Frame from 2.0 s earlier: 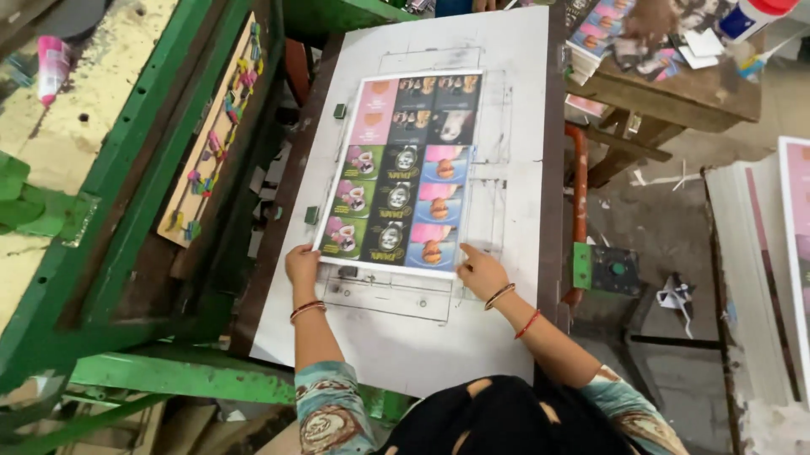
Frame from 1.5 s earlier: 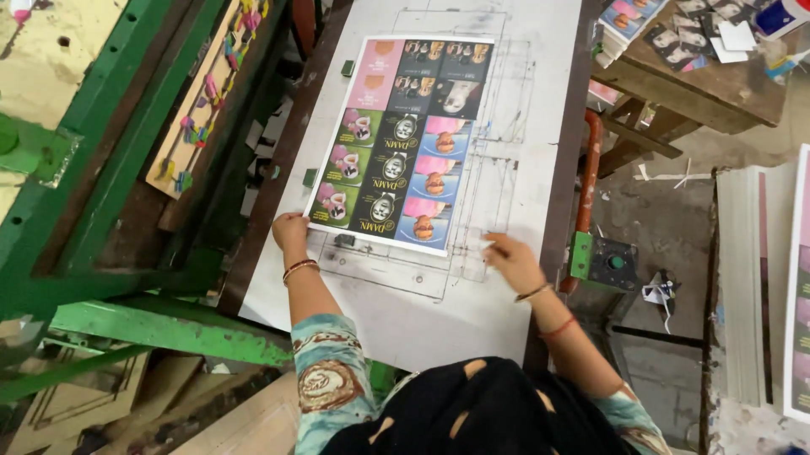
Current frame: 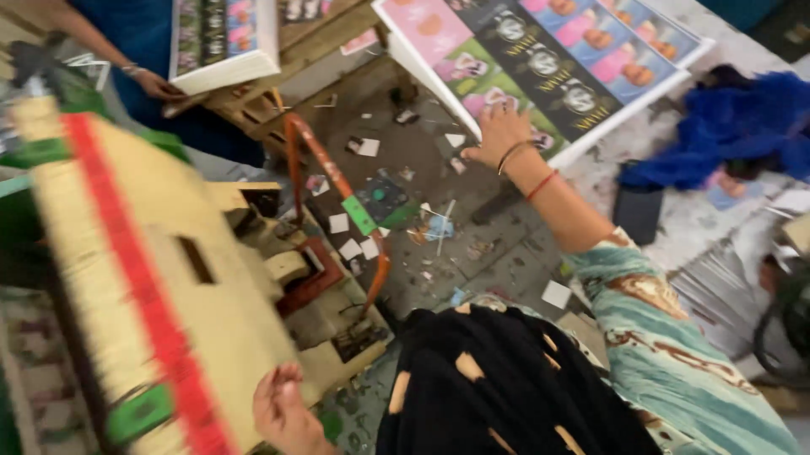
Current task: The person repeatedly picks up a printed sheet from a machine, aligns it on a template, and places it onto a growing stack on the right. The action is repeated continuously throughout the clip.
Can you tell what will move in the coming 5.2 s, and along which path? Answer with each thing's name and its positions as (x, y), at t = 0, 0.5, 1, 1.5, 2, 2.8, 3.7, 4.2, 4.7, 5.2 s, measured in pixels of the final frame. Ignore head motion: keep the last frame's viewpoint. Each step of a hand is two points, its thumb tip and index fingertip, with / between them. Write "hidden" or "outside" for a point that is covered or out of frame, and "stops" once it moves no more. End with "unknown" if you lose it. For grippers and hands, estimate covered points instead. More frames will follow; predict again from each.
printed sheet: (538, 57) (540, 56) (533, 48) (536, 42) (528, 41) (499, 30) (421, 123) (173, 183) (192, 266) (159, 273)
left hand: (290, 382)/(276, 369) (443, 219)/(438, 203) (514, 155)/(517, 147) (519, 151)/(523, 143) (515, 154)/(501, 141) (510, 157)/(520, 151) (370, 245)/(365, 226) (221, 312)/(223, 311) (238, 355)/(232, 353) (231, 359)/(227, 359)
right hand: (463, 158)/(483, 121) (494, 140)/(514, 112) (494, 141)/(503, 86) (496, 129)/(507, 100) (499, 125)/(502, 98) (485, 136)/(505, 121) (513, 208)/(519, 192) (332, 219)/(321, 204) (288, 280)/(285, 260) (257, 312)/(244, 285)

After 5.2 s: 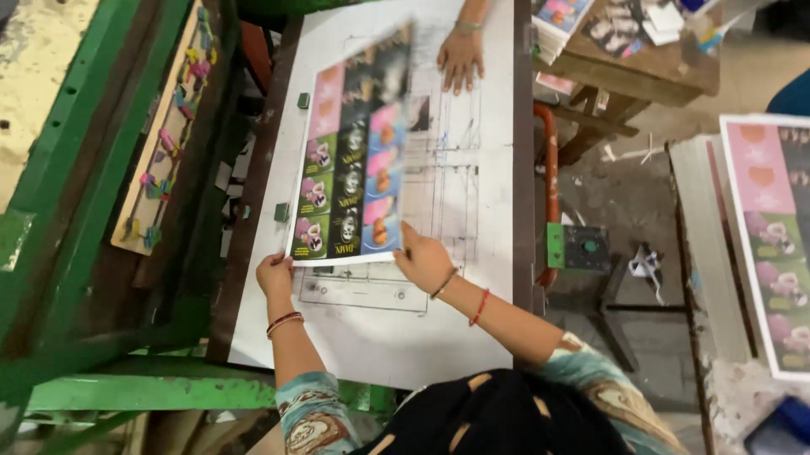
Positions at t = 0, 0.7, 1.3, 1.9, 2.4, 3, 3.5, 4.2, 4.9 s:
printed sheet: (354, 152) (339, 149) (355, 159) (338, 154) (355, 163) (338, 177) stops
printed sheet: (775, 240) (775, 240) (775, 240) (775, 240) (775, 240) (775, 240) (775, 240) outside outside
left hand: (290, 257)/(286, 253) (288, 257)/(283, 253) (290, 255)/(287, 252) (289, 245)/(283, 243) (284, 246)/(282, 243) (252, 336)/(229, 332) outside/(314, 451) (683, 323)/(683, 307) (759, 310)/(765, 296)
right hand: (398, 253)/(405, 221) (376, 255)/(386, 219) (419, 249)/(423, 233) (418, 265)/(426, 235) (510, 240)/(507, 225) (553, 247)/(574, 225) (544, 251)/(555, 221) (746, 285)/(771, 255) (750, 288)/(765, 254)

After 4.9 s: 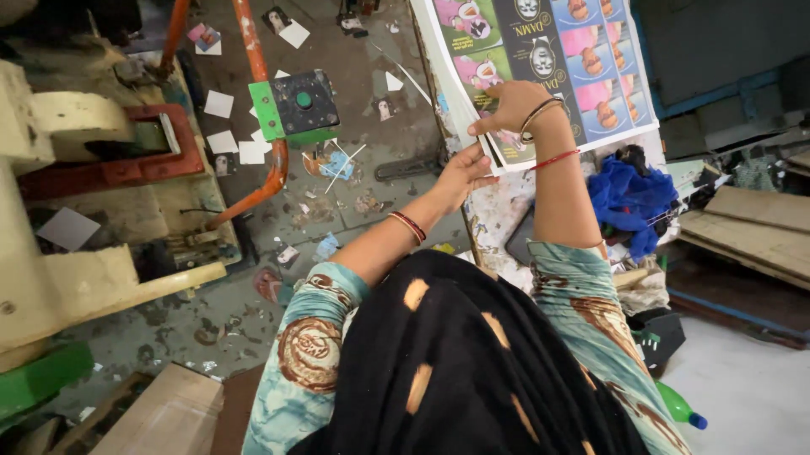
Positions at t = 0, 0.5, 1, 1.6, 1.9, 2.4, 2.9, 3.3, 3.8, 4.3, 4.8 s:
printed sheet: (538, 57) (527, 50) (471, 66) outside outside outside outside outside outside outside outside
left hand: (490, 158)/(499, 142) (477, 168)/(480, 151) (370, 180)/(371, 155) (58, 263)/(24, 239) outside outside outside outside outside outside outside
right hand: (474, 137)/(492, 96) (468, 139)/(482, 109) (511, 210)/(517, 208) (259, 199)/(262, 185) (57, 272)/(52, 244) (25, 250)/(32, 213) (71, 232)/(73, 203) (143, 244)/(140, 233) (187, 274)/(184, 262) (174, 186)/(170, 172) (213, 144)/(211, 134)

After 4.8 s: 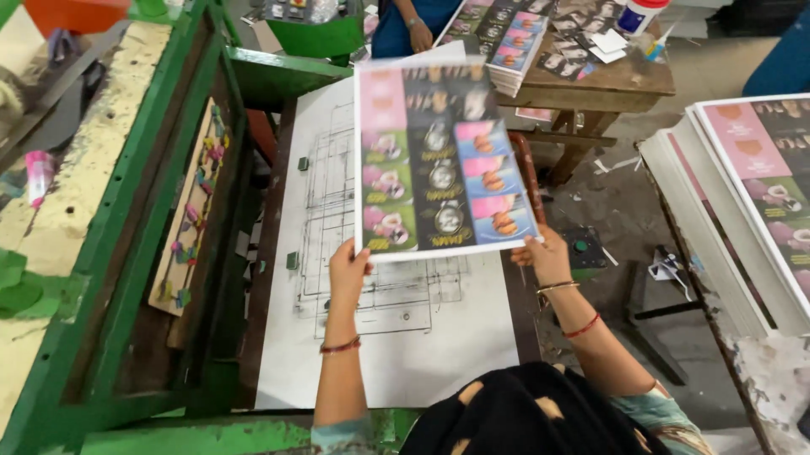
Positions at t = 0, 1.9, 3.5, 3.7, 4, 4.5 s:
printed sheet: (439, 154) (371, 211) (317, 195) stops
printed sheet: (766, 196) (766, 196) (766, 196) (766, 196) (766, 196) outside
left hand: (367, 253)/(366, 242) (306, 320)/(307, 301) unknown
right hand: (530, 237)/(525, 230) (440, 294)/(443, 292) (534, 259)/(548, 248) (614, 247)/(626, 240) outside outside

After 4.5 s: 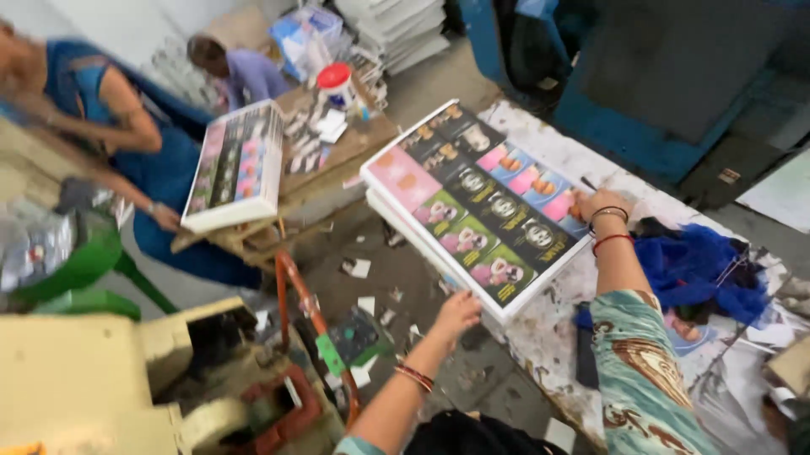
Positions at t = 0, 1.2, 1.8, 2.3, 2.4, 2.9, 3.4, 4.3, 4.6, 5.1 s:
printed sheet: (478, 205) (456, 203) (431, 202) (422, 217) (423, 216) (421, 211) (414, 200) (119, 428) (137, 427) (139, 450)
left hand: (477, 301)/(476, 290) (450, 294)/(451, 292) (485, 295)/(489, 285) (481, 303)/(458, 286) (473, 293)/(451, 276) (467, 270)/(453, 259) (465, 289)/(467, 277) outside outside outside
right hand: (571, 189)/(590, 204) (545, 203)/(562, 193) (428, 257)/(451, 230) (441, 254)/(455, 232) (438, 251)/(448, 226) (439, 250)/(449, 226) (454, 256)/(457, 234) (277, 397)/(270, 365) (276, 394)/(271, 384) (285, 381)/(283, 369)

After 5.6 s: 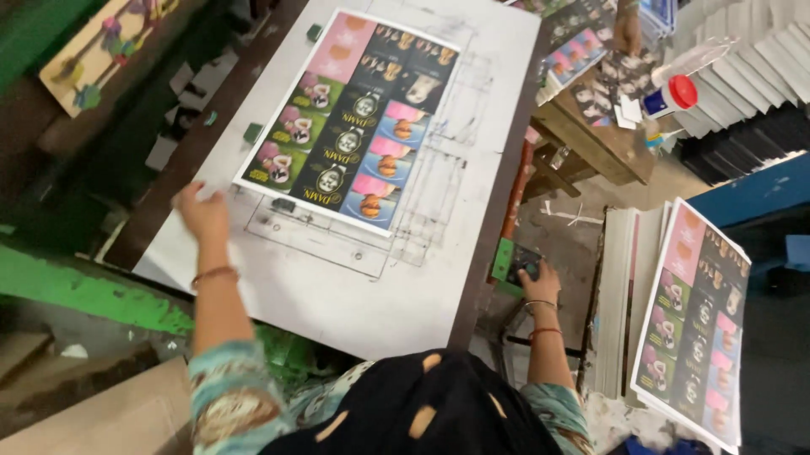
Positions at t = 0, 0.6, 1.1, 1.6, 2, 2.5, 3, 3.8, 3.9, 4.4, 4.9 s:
printed sheet: (696, 322) (696, 322) (696, 322) (719, 323) (728, 311) (718, 303) (661, 298) (294, 138) (244, 150) (203, 171) (284, 122)
left hand: (217, 195)/(199, 184) (167, 297)/(146, 288) (520, 317)/(523, 311) (607, 372)/(609, 366) (653, 358)/(649, 342) (620, 355)/(624, 349) (583, 342)/(589, 324) (155, 312)/(155, 293) (107, 339)/(108, 317) (71, 347)/(77, 328) (142, 240)/(144, 226)
right hand: (520, 270)/(540, 258) (492, 262)/(518, 246) (631, 316)/(662, 311) (644, 324)/(664, 318) (664, 327)/(671, 313) (681, 367)/(693, 355) (622, 407)/(612, 408) (397, 281)/(396, 274) (365, 282)/(363, 274) (344, 282)/(340, 280) (361, 254)/(360, 253)

